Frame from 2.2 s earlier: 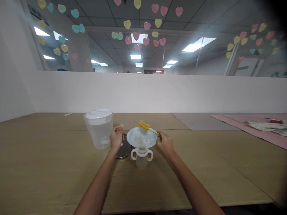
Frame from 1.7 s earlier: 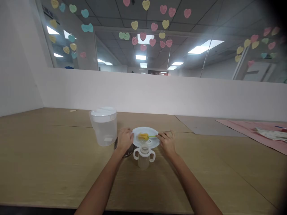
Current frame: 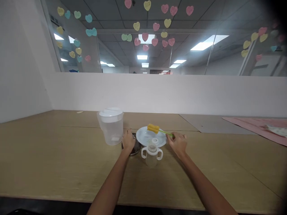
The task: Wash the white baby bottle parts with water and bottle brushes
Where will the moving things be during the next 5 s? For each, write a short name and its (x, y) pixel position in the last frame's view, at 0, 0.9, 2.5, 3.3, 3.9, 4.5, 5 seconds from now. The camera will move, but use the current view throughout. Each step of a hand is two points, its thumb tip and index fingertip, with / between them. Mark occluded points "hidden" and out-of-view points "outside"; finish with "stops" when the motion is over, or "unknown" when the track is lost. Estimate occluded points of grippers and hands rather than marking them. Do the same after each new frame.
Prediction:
yellow sponge brush with green handle: (160, 130) (160, 129) (161, 136) (159, 139) (157, 134) (158, 134) (160, 131)
white screw collar with nipple: (155, 141) (155, 141) (155, 141) (150, 143) (146, 131) (148, 132) (133, 132)
left hand: (131, 138)/(130, 129) (149, 141)/(150, 144) (133, 140)/(136, 142) (149, 141)/(150, 141) (146, 135)/(144, 128) (147, 135)/(146, 128) (132, 133)/(135, 130)

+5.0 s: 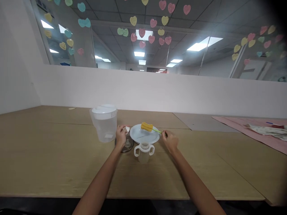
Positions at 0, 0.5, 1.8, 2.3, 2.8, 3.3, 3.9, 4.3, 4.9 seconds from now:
yellow sponge brush with green handle: (153, 129) (154, 129) (153, 128) (160, 126) (150, 136) (171, 126) (161, 144) (162, 147) (162, 147)
baby bottle with white handles: (144, 152) (144, 152) (159, 152) (139, 130) (140, 135) (133, 129) (155, 153) (153, 151) (153, 152)
white screw collar with nipple: (127, 130) (129, 142) (125, 144) stops
thin wire straw brush: (143, 137) (143, 137) (143, 137) (143, 137) (143, 137) (143, 137) (143, 137) (150, 133) (149, 127)
left hand: (125, 131)/(129, 127) (129, 138)/(130, 133) (162, 157)/(159, 139) (143, 133)/(138, 123) (140, 137)/(148, 132) (137, 130)/(127, 120) (158, 159)/(155, 139) (153, 152)/(150, 136) (128, 134)/(127, 137)
right hand: (164, 132)/(164, 136) (165, 131)/(165, 136) (164, 132)/(163, 134) (166, 128)/(167, 136) (156, 137)/(158, 138) (174, 132)/(173, 136) (162, 139)/(163, 143) (158, 133)/(159, 132) (152, 121)/(152, 121)

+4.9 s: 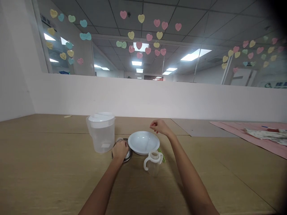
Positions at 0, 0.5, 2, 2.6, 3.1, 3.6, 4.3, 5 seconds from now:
bottle straw with white weight: hidden hidden (130, 138) (138, 144) (137, 144) (134, 143) stops
thin wire straw brush: (148, 135) (137, 139) (150, 120) (140, 127) (137, 135) (133, 138) hidden (145, 141)
left hand: (126, 143)/(125, 146) (128, 145)/(126, 148) (137, 140)/(138, 138) (144, 145)/(143, 145) (141, 142)/(143, 141) (139, 140)/(141, 140) (139, 140)/(140, 138) (139, 141)/(139, 141)
right hand: (151, 128)/(151, 128) (141, 133)/(142, 135) (151, 116)/(150, 123) (142, 123)/(143, 130) (138, 134)/(140, 140) (135, 133)/(137, 137) (150, 118)/(148, 122) (149, 134)/(148, 131)

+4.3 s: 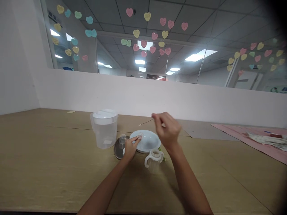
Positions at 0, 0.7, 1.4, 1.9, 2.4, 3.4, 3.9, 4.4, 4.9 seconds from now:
white screw collar with nipple: (124, 151) (124, 151) (125, 144) (125, 140) (127, 134) (143, 137) (138, 135) (140, 134) (136, 134)
bottle straw with white weight: (136, 140) (136, 141) (147, 135) (155, 131) (154, 136) (152, 158) stops
thin wire straw brush: (150, 121) (147, 139) (146, 141) stops
left hand: (141, 138)/(141, 136) (141, 139)/(141, 139) (130, 143)/(131, 139) (125, 142)/(125, 137) (125, 136)/(122, 133) (139, 138)/(140, 134) (139, 135)/(140, 137) (135, 133)/(139, 129) (136, 138)/(137, 132)
right hand: (154, 116)/(152, 121) (151, 133)/(150, 130) (151, 145)/(150, 143) (149, 125)/(149, 128) (152, 134)/(150, 136) (143, 136)/(145, 135) (141, 132)/(143, 136) (140, 129)/(144, 135) (138, 127)/(142, 133)

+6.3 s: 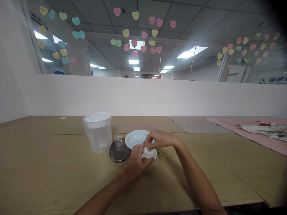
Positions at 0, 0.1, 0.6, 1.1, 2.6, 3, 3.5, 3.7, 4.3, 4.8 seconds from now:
clear bottle cap: (119, 142) (119, 142) (119, 142) (119, 142) (120, 143) (116, 137) (143, 145) stops
left hand: (153, 159)/(148, 144) (151, 158)/(146, 144) (147, 158)/(142, 141) (148, 158)/(141, 140) (121, 145)/(122, 139) (122, 134)/(119, 132) (149, 142)/(150, 141) (148, 144)/(149, 144) (149, 145)/(149, 147) (149, 144)/(147, 141)
right hand: (151, 147)/(148, 148) (150, 146)/(147, 149) (151, 147)/(140, 147) (143, 143)/(142, 145) (145, 148)/(148, 150) (144, 150)/(146, 148) (143, 152)/(145, 148) (143, 154)/(144, 148) (143, 153)/(144, 149) (151, 150)/(149, 143)

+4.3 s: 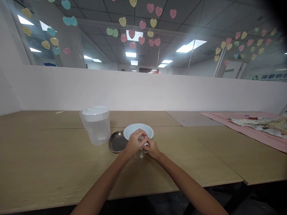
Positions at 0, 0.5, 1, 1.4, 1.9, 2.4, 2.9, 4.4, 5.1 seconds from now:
clear bottle cap: (141, 139) (142, 137) (141, 138) (142, 137) (150, 128) hidden hidden hidden hidden
white screw collar with nipple: (145, 144) (143, 142) (141, 142) (141, 144) (141, 141) (141, 142) (141, 141) (146, 134) (151, 126)
bottle straw with white weight: (141, 153) (141, 152) (142, 153) (142, 153) (142, 154) (142, 154) hidden (144, 141) (146, 136)
left hand: (146, 136)/(146, 138) (146, 136)/(144, 133) (144, 146)/(138, 132) (145, 146)/(139, 132) (145, 146)/(140, 132) (145, 146)/(141, 133) (144, 147)/(135, 130) (147, 149)/(139, 131) (148, 149)/(140, 133)
right hand: (141, 144)/(141, 141) (147, 141)/(146, 135) (142, 144)/(144, 134) (143, 141)/(143, 131) (150, 134)/(152, 126) (147, 136)/(143, 137) (137, 145)/(140, 139) (146, 138)/(143, 129) (151, 128)/(150, 122)

